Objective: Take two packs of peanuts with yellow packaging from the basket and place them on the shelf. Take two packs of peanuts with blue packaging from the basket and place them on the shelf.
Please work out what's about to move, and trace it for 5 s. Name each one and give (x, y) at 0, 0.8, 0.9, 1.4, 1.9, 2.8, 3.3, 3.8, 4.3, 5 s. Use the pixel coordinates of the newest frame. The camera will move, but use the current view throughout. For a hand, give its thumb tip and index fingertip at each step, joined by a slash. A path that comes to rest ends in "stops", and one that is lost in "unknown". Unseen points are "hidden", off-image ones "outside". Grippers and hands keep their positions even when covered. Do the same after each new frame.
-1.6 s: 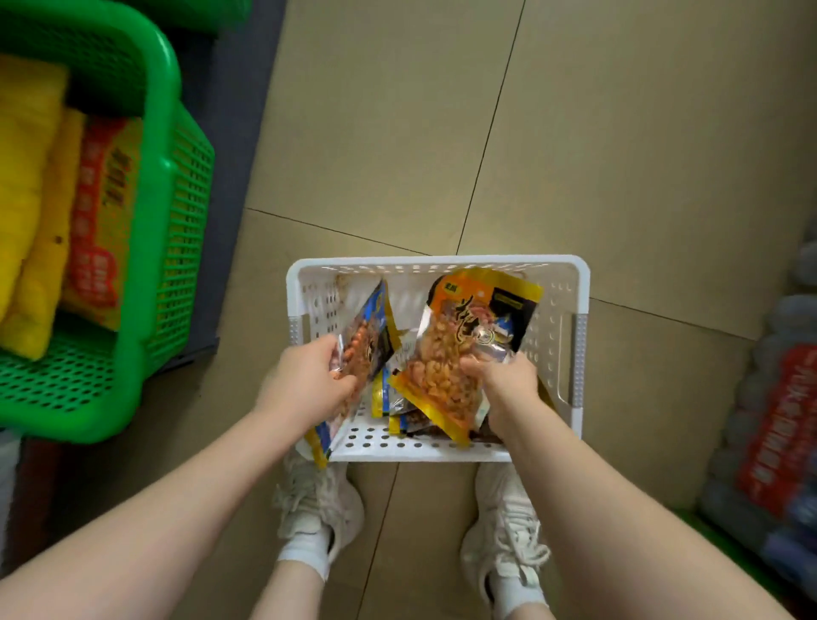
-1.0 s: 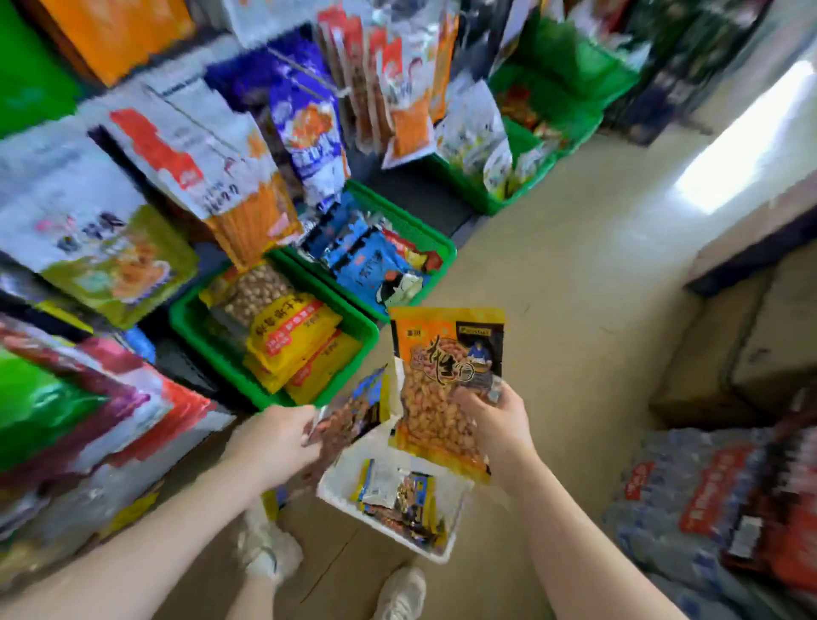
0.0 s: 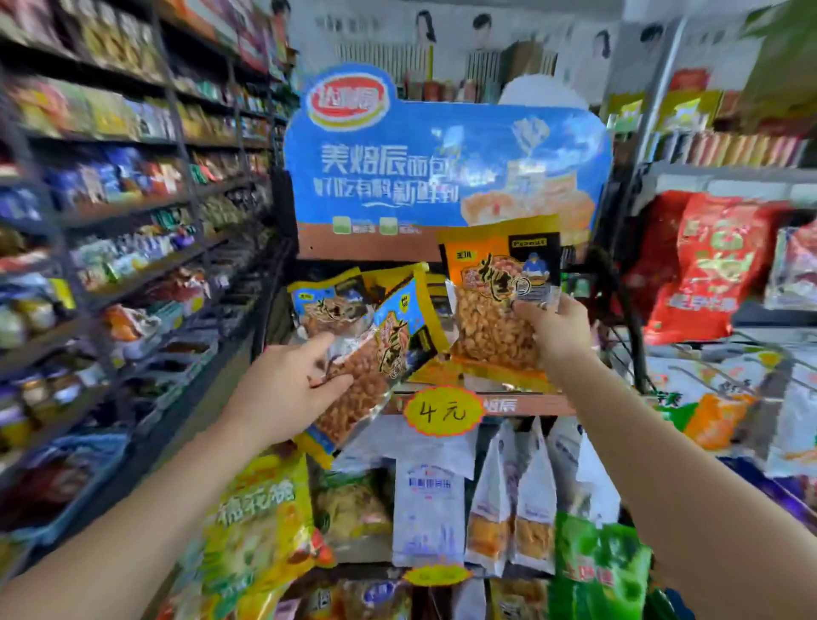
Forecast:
orange-yellow peanut pack: (500, 304) (458, 360) (457, 359) (466, 340) stops
blue peanut pack: (373, 364) (348, 318) (348, 323) (320, 329) stops
left hand: (360, 365)/(339, 336) (334, 328)/(314, 331) (335, 330)/(300, 317) (435, 410)/(435, 405) outside outside outside outside outside outside
right hand: (514, 302)/(516, 294) (423, 283)/(422, 285) (424, 284)/(423, 287) (493, 403)/(499, 406) outside outside outside outside outside outside

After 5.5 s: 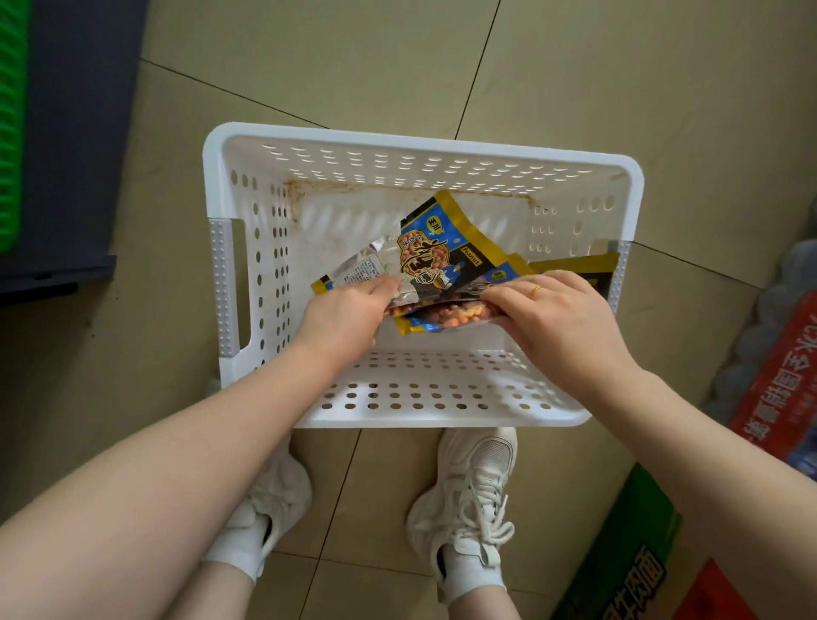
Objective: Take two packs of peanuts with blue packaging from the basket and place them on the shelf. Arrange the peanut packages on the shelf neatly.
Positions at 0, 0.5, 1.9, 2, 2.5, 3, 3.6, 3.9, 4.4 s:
blue peanut pack: (408, 266) (313, 263) hidden hidden hidden hidden hidden hidden hidden
blue peanut pack: (479, 304) (515, 293) hidden hidden hidden hidden hidden hidden hidden
left hand: (372, 308)/(396, 265) (261, 271)/(273, 275) unknown
right hand: (492, 310)/(493, 302) (611, 264)/(614, 267) unknown

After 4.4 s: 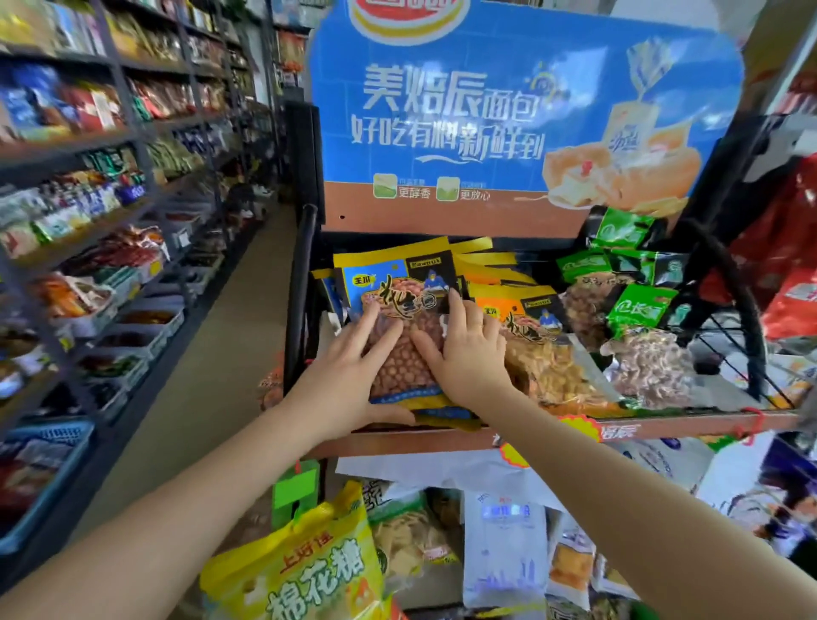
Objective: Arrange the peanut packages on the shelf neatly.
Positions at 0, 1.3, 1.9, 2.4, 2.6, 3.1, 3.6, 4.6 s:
blue peanut pack: (481, 409) (481, 409) (481, 409) (481, 409) (413, 176) (382, 203) stops
blue peanut pack: (402, 330) (404, 372) (385, 325) (385, 309) (390, 307) (383, 309) (385, 311) (378, 333)
blue peanut pack: (440, 412) (440, 412) (456, 297) (424, 194) stops
blue peanut pack: hidden (383, 264) (374, 214) (382, 183) stops
left hand: (417, 419)/(401, 318) (402, 312)/(367, 271) (383, 236)/(365, 231) (374, 285)/(384, 230) (403, 338)/(416, 259) (402, 344)/(402, 268) (419, 322)/(391, 266) (380, 246)/(375, 243)
right hand: (413, 331)/(454, 286) (400, 265)/(413, 267) (405, 231)/(417, 226) (420, 183)/(422, 189) (441, 189)/(447, 207) (422, 172)/(430, 196) (413, 160)/(412, 172) (430, 204)/(419, 206)

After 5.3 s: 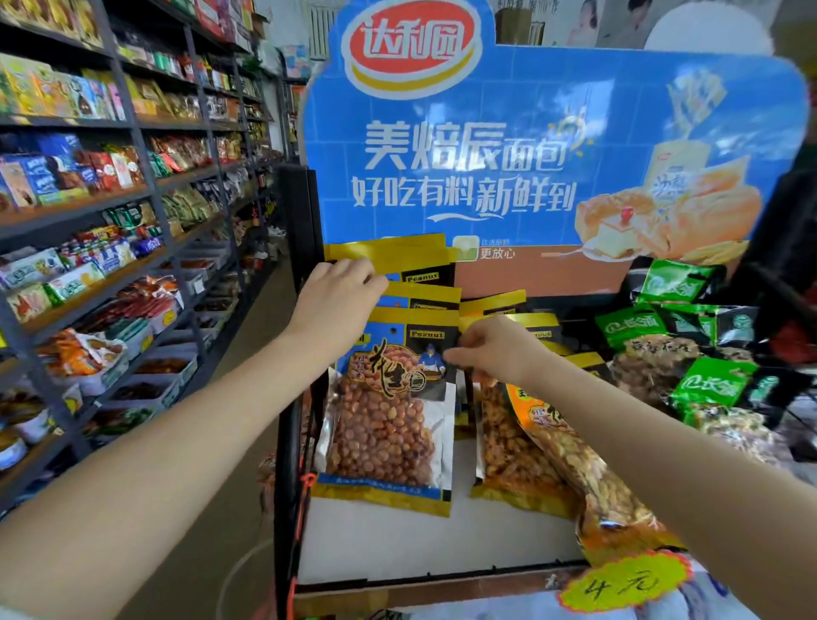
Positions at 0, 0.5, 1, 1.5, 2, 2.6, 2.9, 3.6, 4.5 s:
orange-yellow peanut pack: (594, 454) (594, 454) (594, 454) (594, 454) (594, 454) (603, 457) (656, 453) (667, 456) (706, 435)
blue peanut pack: (408, 268) (410, 274) (409, 267) (407, 277) (403, 278) (381, 280) stops
blue peanut pack: (389, 409) (388, 416) (391, 416) (388, 427) (393, 433) stops
blue peanut pack: (421, 298) (416, 305) (410, 298) (402, 310) (392, 313) stops
blue peanut pack: (386, 247) (386, 247) (386, 247) (406, 249) (402, 249) (379, 252) stops
orange-yellow peanut pack: (511, 435) (511, 435) (511, 435) (511, 435) (511, 435) (511, 435) (501, 428) (488, 428) (546, 323)
orange-yellow peanut pack: (493, 306) (493, 306) (493, 306) (493, 306) (493, 306) (493, 306) (493, 306) (518, 305) hidden
left hand: (355, 306)/(368, 291) (394, 290)/(380, 277) (383, 290)/(380, 292) (371, 272)/(366, 261) (346, 280)/(375, 250) (450, 331)/(471, 319) (486, 350)/(513, 326) (478, 318)/(496, 322) (525, 354)/(486, 346)
right hand: (442, 348)/(465, 364) (440, 360)/(462, 365) (443, 347)/(458, 348) (434, 332)/(444, 313) (453, 250)/(450, 252) (538, 367)/(534, 361) (560, 363)/(573, 369) (542, 378)/(551, 375) (557, 347)/(537, 326)

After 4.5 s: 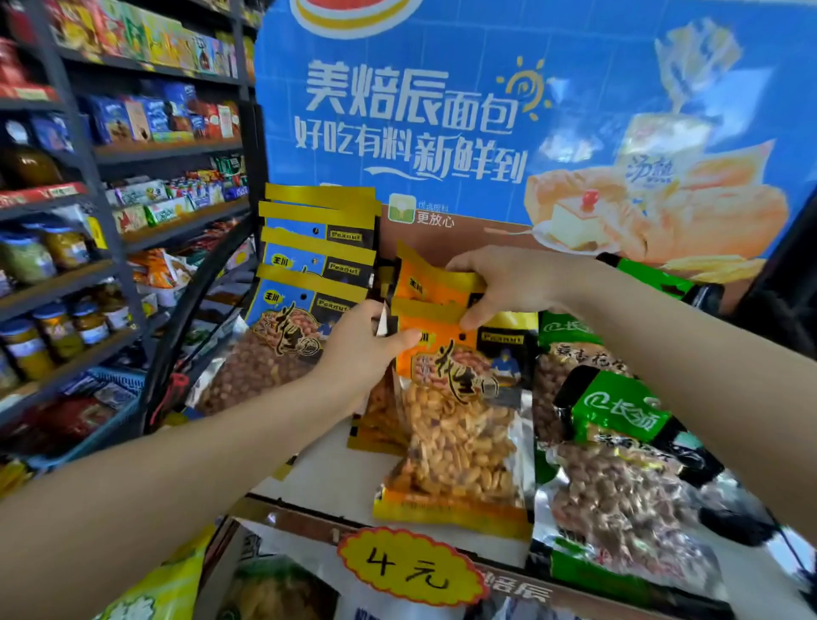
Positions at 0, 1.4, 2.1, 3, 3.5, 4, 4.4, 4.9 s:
orange-yellow peanut pack: (460, 415) (454, 400) (439, 407) (426, 403) (432, 385) (413, 381) stops
orange-yellow peanut pack: (434, 291) (474, 273) (474, 273) (432, 279) (444, 278) stops
orange-yellow peanut pack: hidden (445, 226) (462, 223) (454, 228) stops
green and black peanut pack: (625, 486) (625, 486) (625, 486) (625, 486) (625, 486) (625, 486) (639, 486) (744, 517)
green and black peanut pack: (568, 377) (568, 377) (568, 377) (568, 377) (568, 377) (568, 377) (559, 392) (601, 444)
left hand: (422, 324)/(399, 311) (416, 299)/(414, 310) (406, 303)/(390, 285) (414, 467)/(434, 376) (418, 438)/(439, 352) (493, 443)/(511, 365) (550, 367)/(532, 361) (592, 395)/(599, 407)
right hand: (454, 324)/(442, 298) (492, 236)/(475, 226) (503, 210)/(507, 237) (465, 255)/(448, 239) (441, 239)/(429, 235) (650, 347)/(644, 345) (632, 395)/(634, 383) (668, 389)/(694, 391)

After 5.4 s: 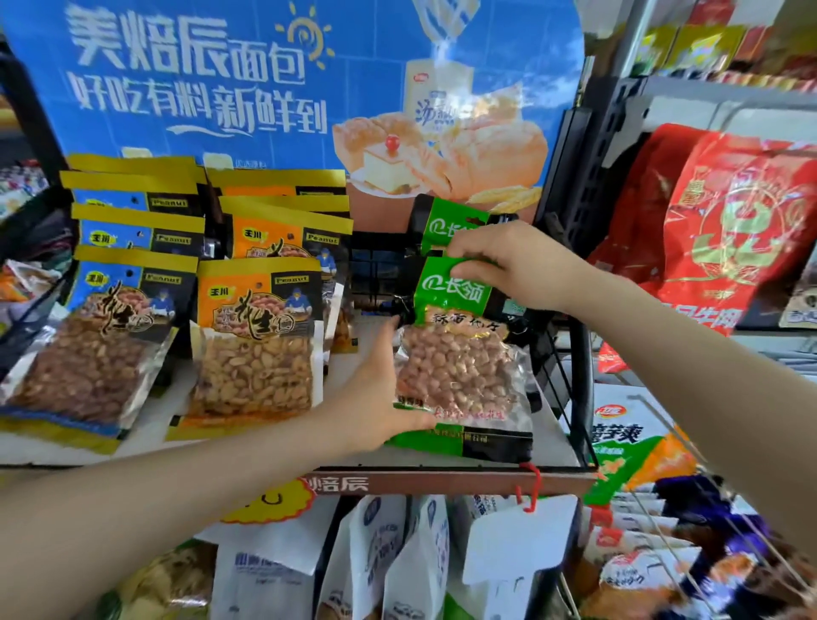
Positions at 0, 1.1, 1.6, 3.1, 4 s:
orange-yellow peanut pack: (253, 348) (253, 348) (253, 348) (267, 348) (285, 344)
green and black peanut pack: (462, 358) (461, 378) (474, 379) (423, 398) (423, 398)
green and black peanut pack: hidden (446, 275) (472, 273) (451, 283) (451, 283)
green and black peanut pack: (457, 228) (460, 224) (465, 227) (447, 214) (447, 214)
left hand: (447, 413)/(399, 307) (440, 289)/(437, 299) (460, 291)/(433, 271) (233, 415)/(223, 322) (258, 402)/(239, 300)
right hand: (449, 267)/(462, 272) (466, 225)/(464, 231) (459, 205)/(454, 211) (271, 258)/(281, 254) (307, 211)/(309, 185)

